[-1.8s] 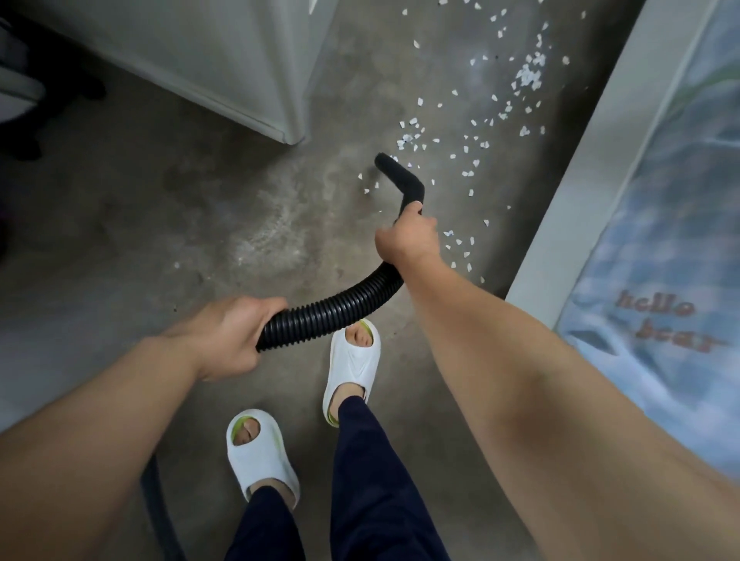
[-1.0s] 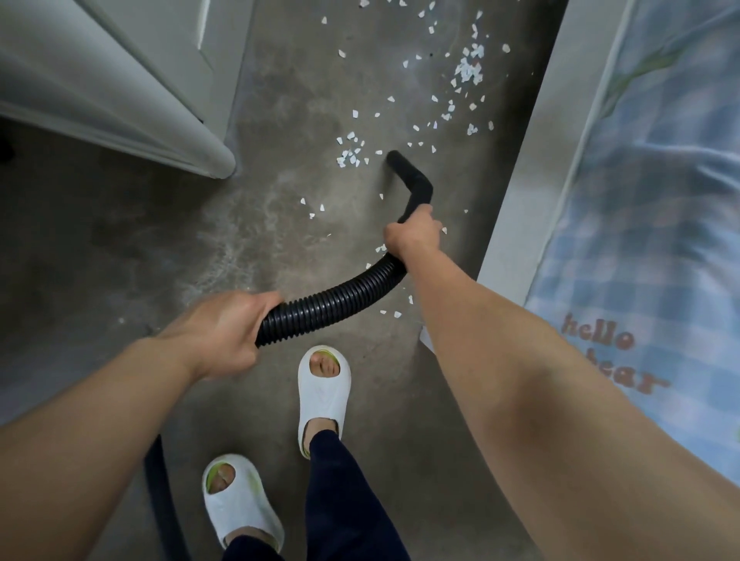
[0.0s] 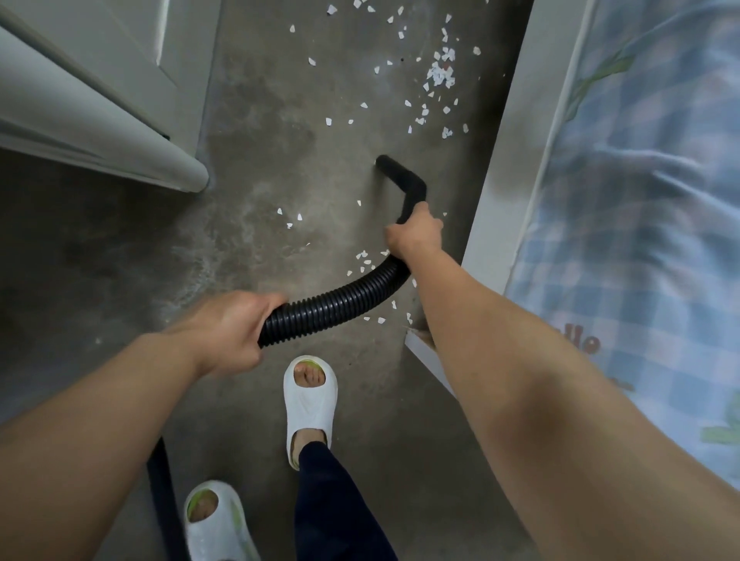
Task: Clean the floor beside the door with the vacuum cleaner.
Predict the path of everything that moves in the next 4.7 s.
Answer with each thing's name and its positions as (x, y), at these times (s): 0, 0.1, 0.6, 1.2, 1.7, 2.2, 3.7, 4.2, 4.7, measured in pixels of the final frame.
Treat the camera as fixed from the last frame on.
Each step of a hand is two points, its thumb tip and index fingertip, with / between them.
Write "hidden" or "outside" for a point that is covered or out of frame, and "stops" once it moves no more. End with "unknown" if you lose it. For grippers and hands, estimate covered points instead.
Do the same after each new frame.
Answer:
black vacuum hose with nozzle: (347, 302) (345, 313) (333, 332) (270, 380) (281, 412) (266, 440) (287, 408) (202, 396) (238, 375)
left hand: (251, 340)/(265, 330) (241, 348)/(257, 338) (224, 350)/(242, 342) (155, 378)/(179, 371) (207, 432)/(272, 395) (170, 477)/(257, 429) (203, 457)/(284, 399) (96, 472)/(173, 390) (132, 435)/(210, 360)
right hand: (396, 232)/(416, 215) (391, 248)/(412, 230) (403, 292)/(446, 293) (354, 368)/(385, 380) (347, 389)/(373, 394) (314, 399)/(352, 397) (338, 350)/(368, 339) (254, 329)/(287, 310) (289, 313)/(324, 302)

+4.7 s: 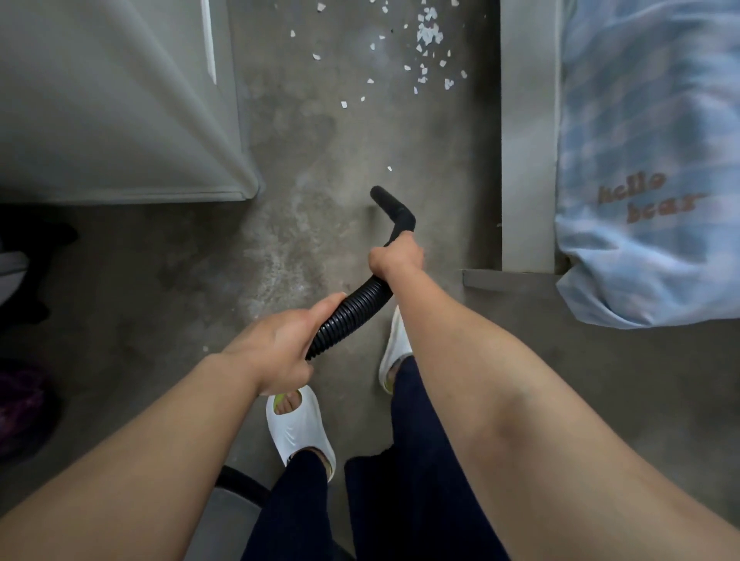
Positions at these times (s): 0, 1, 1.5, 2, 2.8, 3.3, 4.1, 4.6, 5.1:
black vacuum hose with nozzle: (360, 305) (450, 98) (398, 12) outside outside outside (453, 18) (436, 109) (448, 75)
left hand: (306, 355)/(347, 281) (406, 96)/(457, 33) outside outside outside outside (414, 30)/outside (391, 113)/(435, 53) (406, 82)/(442, 15)
right hand: (378, 253)/(401, 241) (476, 82)/(490, 94) (438, 13)/(448, 38) outside outside outside outside (454, 78)/(473, 82) (468, 42)/(486, 49)

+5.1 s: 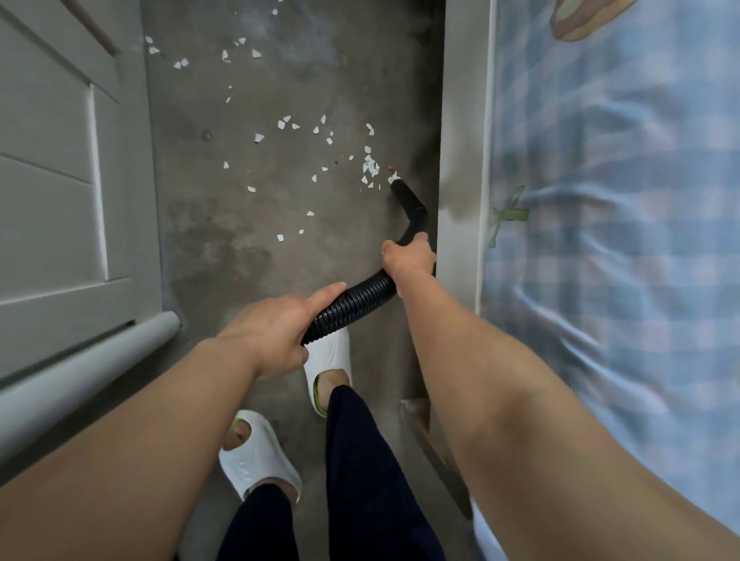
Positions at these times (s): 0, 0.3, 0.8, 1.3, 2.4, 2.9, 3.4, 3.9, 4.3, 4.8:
black vacuum hose with nozzle: (361, 298) (367, 283) (370, 277) (365, 239) (327, 354) (271, 334) (292, 276) (301, 249) (282, 242) (311, 184)
left hand: (303, 337)/(345, 270) (310, 324)/(353, 254) (311, 323)/(353, 247) (329, 291)/(345, 215) (258, 422)/(310, 341) (212, 417)/(247, 329) (244, 337)/(260, 255) (266, 315)/(279, 236) (240, 309)/(252, 228) (288, 243)/(281, 154)
right hand: (391, 245)/(414, 240) (384, 227)/(406, 216) (385, 221)/(408, 210) (378, 179)/(401, 164) (336, 289)/(346, 270) (279, 264)/(297, 235) (308, 205)/(333, 180) (295, 186)/(305, 157) (282, 179)/(299, 148) (310, 119)/(325, 101)

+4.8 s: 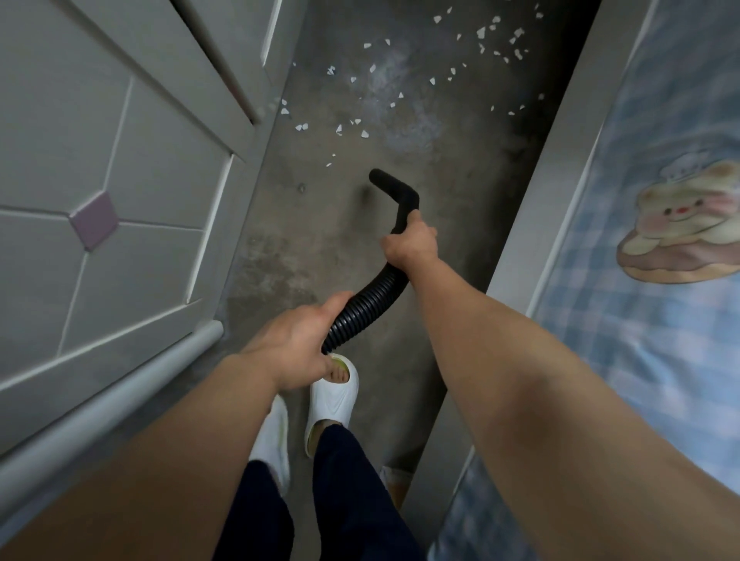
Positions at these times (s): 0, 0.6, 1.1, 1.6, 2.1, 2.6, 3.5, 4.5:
black vacuum hose with nozzle: (371, 302) (393, 182) (463, 110) (491, 76) (481, 106) (483, 90) (472, 111) (507, 59)
left hand: (338, 362)/(357, 287) (345, 216)/(378, 150) (431, 134)/(454, 74) (455, 84)/(485, 37) (435, 87)/(474, 70) (439, 78)/(477, 40) (432, 89)/(482, 34) (481, 59)/(502, 5)
right hand: (389, 239)/(407, 222) (418, 130)/(441, 115) (485, 65)/(518, 51) (521, 36)/(553, 35) (520, 91)/(543, 111) (521, 80)/(529, 104) (491, 103)/(509, 119) (533, 32)/(560, 33)

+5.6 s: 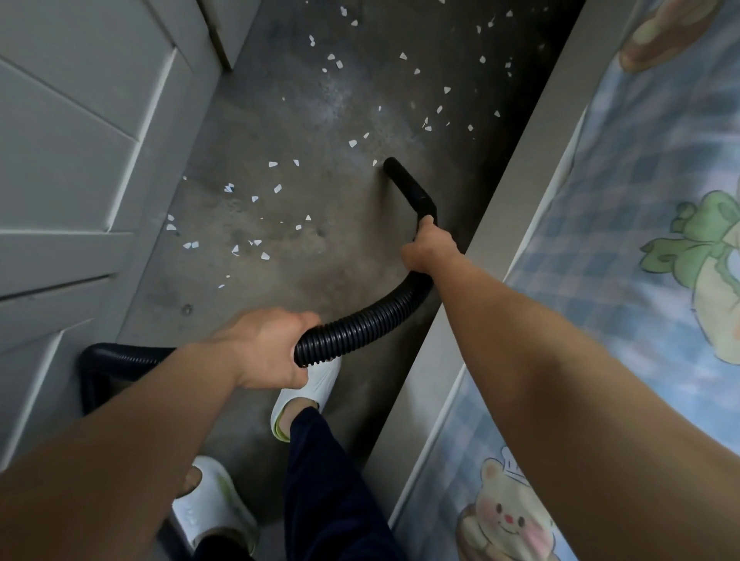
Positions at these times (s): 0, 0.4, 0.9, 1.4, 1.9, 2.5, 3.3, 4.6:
black vacuum hose with nozzle: (370, 323) (360, 303) (361, 355) (315, 423) (285, 448) (271, 433) (253, 366) (376, 276)
left hand: (298, 370)/(301, 349) (286, 364)/(290, 341) (284, 428)/(273, 399) (220, 514)/(208, 483) (175, 530)/(167, 506) (163, 534)/(155, 507) (172, 450)/(158, 438) (309, 343)/(290, 317)
right hand: (411, 251)/(432, 214) (392, 227)/(409, 187) (381, 273)/(384, 228) (338, 332)/(329, 284) (310, 355)/(305, 301) (285, 330)/(269, 281) (269, 253)/(260, 197) (413, 187)/(437, 130)

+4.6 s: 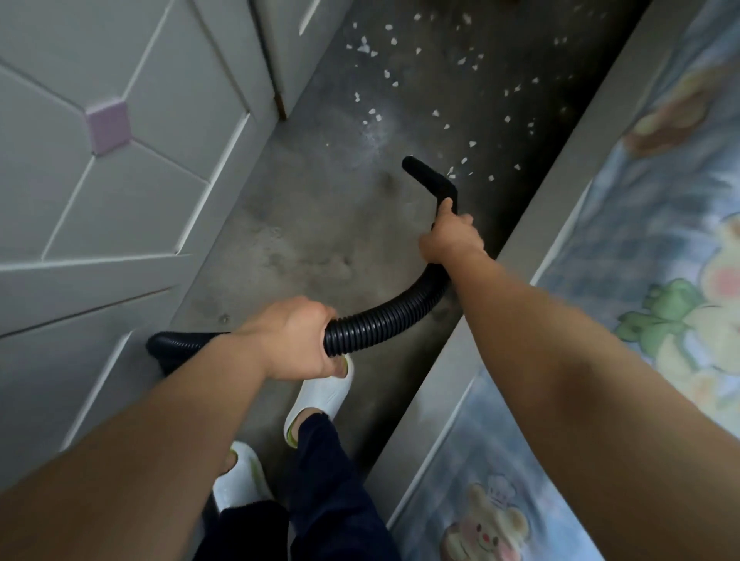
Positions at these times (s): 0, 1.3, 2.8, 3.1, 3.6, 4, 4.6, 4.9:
black vacuum hose with nozzle: (393, 317) (535, 58) (576, 8) (580, 6) (575, 23) (579, 19) (573, 13) (572, 28)
left hand: (336, 370)/(322, 347) (479, 84)/(541, 23) (534, 37)/outside (539, 39)/outside (530, 51)/(585, 1) (532, 51)/outside (533, 43)/outside (526, 52)/outside
right hand: (431, 240)/(456, 194) (571, 19)/(590, 26) outside outside outside outside outside outside

